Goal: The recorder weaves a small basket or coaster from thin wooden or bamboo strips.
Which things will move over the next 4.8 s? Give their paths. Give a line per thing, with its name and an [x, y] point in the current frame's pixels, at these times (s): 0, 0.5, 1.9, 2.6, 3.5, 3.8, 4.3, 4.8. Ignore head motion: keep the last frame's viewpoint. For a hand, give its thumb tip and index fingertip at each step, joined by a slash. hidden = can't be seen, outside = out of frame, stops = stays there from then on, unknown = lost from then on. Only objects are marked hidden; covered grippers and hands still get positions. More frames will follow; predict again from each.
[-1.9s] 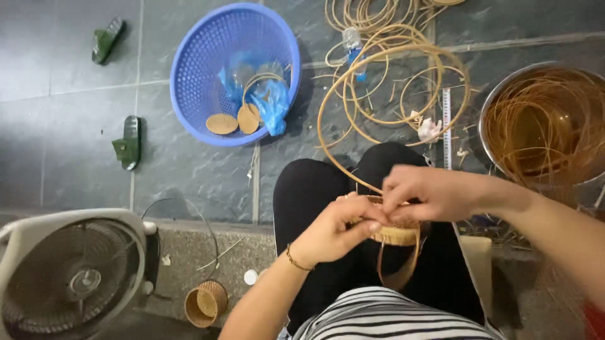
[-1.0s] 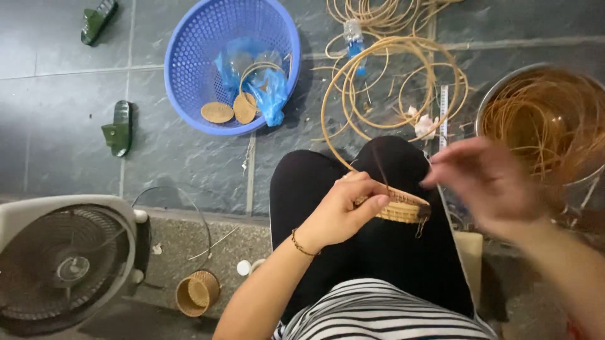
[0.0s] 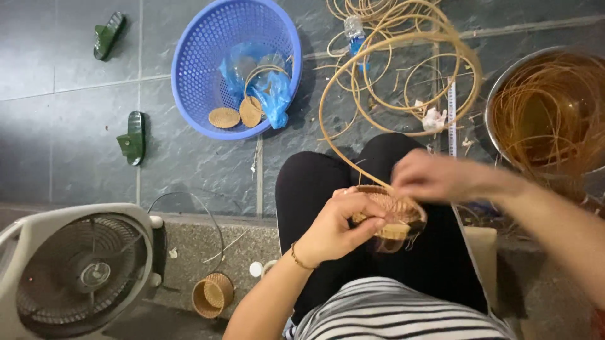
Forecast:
thin weaving strip: [406, 198] [409, 171] [383, 224] [397, 160] [384, 223] [408, 176] [396, 171] [388, 222]
black binder clip: [415, 228] [419, 219] [405, 235] [410, 215] [398, 239] [401, 215] [400, 215] [395, 224]
left hand: [380, 225]/[384, 222] [374, 208]/[386, 203] [374, 226]/[381, 221] [384, 208]/[389, 203] [374, 231]/[380, 227] [367, 205]/[380, 206] [380, 211]/[386, 204] [372, 220]/[378, 214]
right hand: [402, 205]/[401, 205] [436, 143]/[429, 140] [401, 207]/[392, 205] [417, 186]/[414, 178] [400, 210]/[390, 208] [420, 169]/[419, 167] [409, 195]/[412, 181] [392, 212]/[382, 205]

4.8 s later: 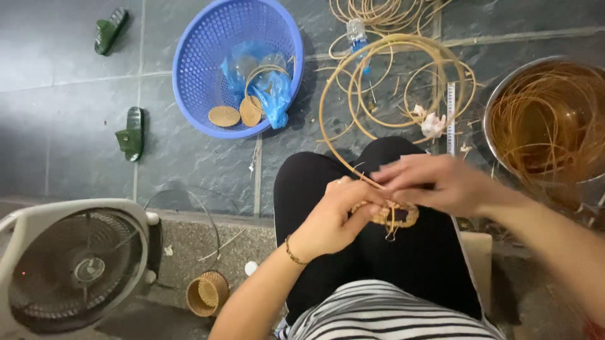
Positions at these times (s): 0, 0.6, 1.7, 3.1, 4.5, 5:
small oval woven basket with trailing cane: [388, 212] [386, 210] [382, 200] [382, 207] [378, 205] [376, 205]
thin weaving strip: [392, 215] [366, 175] [372, 170] [405, 167] [412, 164] [404, 168]
black binder clip: [399, 217] [395, 219] [405, 174] [390, 187] [390, 186] [400, 206]
left hand: [376, 213]/[382, 207] [374, 216]/[382, 209] [363, 198]/[356, 202] [384, 232]/[374, 204] [380, 227]/[382, 199] [374, 221]/[374, 196]
right hand: [396, 205]/[386, 198] [396, 193]/[391, 194] [407, 183]/[390, 182] [403, 200]/[394, 182] [394, 203]/[391, 181] [398, 193]/[392, 203]

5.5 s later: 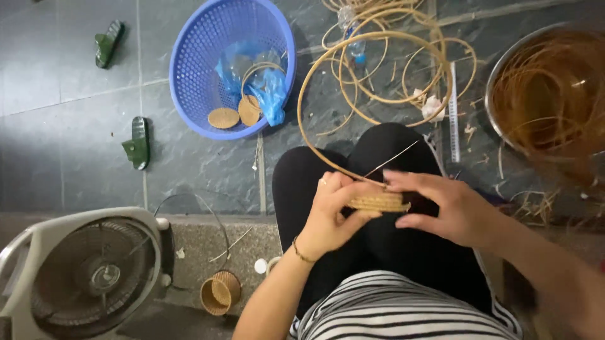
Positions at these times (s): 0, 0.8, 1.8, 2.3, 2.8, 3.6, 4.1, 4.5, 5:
small oval woven basket with trailing cane: [376, 201] [397, 214] [398, 209] [394, 208] [389, 207] [382, 204] [388, 203] [380, 205] [371, 204]
thin weaving strip: [393, 158] [374, 185] [402, 173] [405, 179] [402, 186] [393, 210] [381, 195] [372, 184] [371, 185]
left hand: [379, 217]/[377, 191] [380, 217]/[381, 208] [382, 203]/[388, 203] [389, 207]/[387, 203] [357, 186]/[393, 196] [392, 203]/[391, 199] [391, 203]/[388, 202] [363, 208]/[359, 205] [353, 205]/[346, 203]
right hand: [400, 224]/[387, 179] [386, 195]/[384, 199] [423, 196]/[424, 184] [412, 234]/[415, 225] [413, 210]/[407, 197] [403, 225]/[397, 212] [403, 220]/[401, 212] [422, 200]/[401, 185] [410, 213]/[401, 207]

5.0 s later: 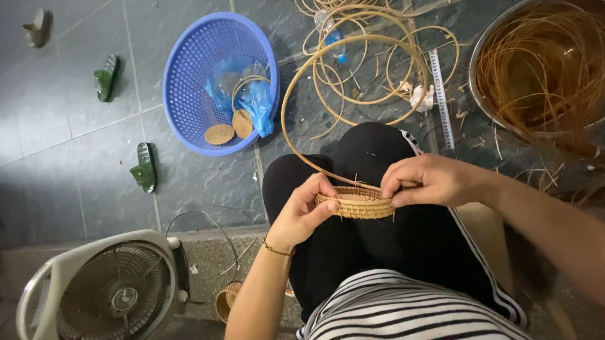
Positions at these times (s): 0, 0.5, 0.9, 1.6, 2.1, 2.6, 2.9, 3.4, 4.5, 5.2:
small oval woven basket with trailing cane: [357, 201] [366, 204] [375, 206] [378, 202] [372, 199] [358, 202] [371, 198] [365, 198] [381, 205] [368, 248]
thin weaving strip: [355, 182] [357, 194] [368, 207] [366, 192] [365, 180] [369, 181] [370, 180] [371, 213] hidden hidden
black binder clip: hidden hidden hidden hidden hidden hidden hidden hidden [399, 199] [386, 240]
left hand: [337, 204]/[333, 202] [356, 211]/[353, 205] [360, 204]/[366, 200] [381, 225]/[373, 197] [357, 197]/[359, 196] [360, 199]/[367, 191] [360, 194]/[363, 189] [362, 191]/[365, 188] [373, 209]/[377, 202] [368, 245]/[360, 217]
right hand: [397, 206]/[388, 201] [394, 213]/[371, 202] [374, 200]/[369, 204] [373, 186]/[374, 192] [388, 179]/[373, 170] [379, 211]/[376, 200] [402, 169]/[392, 166] [369, 197]/[365, 192] [389, 192]/[377, 183] [371, 202]/[357, 188]

